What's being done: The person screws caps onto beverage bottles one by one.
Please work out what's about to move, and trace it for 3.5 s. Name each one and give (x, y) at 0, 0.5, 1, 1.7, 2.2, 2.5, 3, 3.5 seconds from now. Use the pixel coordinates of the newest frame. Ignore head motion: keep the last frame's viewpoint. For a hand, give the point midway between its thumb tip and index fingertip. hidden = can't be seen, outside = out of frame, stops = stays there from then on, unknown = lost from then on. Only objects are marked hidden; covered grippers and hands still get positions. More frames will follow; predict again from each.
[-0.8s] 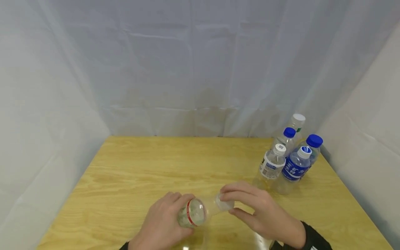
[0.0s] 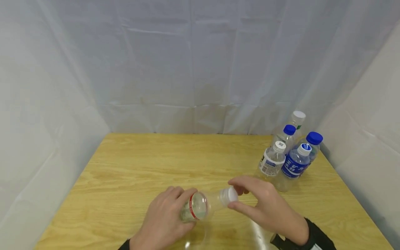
white bottle cap: (230, 197) (230, 198) (228, 201) (231, 201) (236, 198) (235, 197) (234, 199) (235, 204)
left hand: (189, 204) (188, 206) (192, 210) (193, 211) (196, 211) stops
right hand: (222, 193) (222, 195) (222, 199) (221, 200) (228, 196) (226, 194) (223, 198) (224, 204)

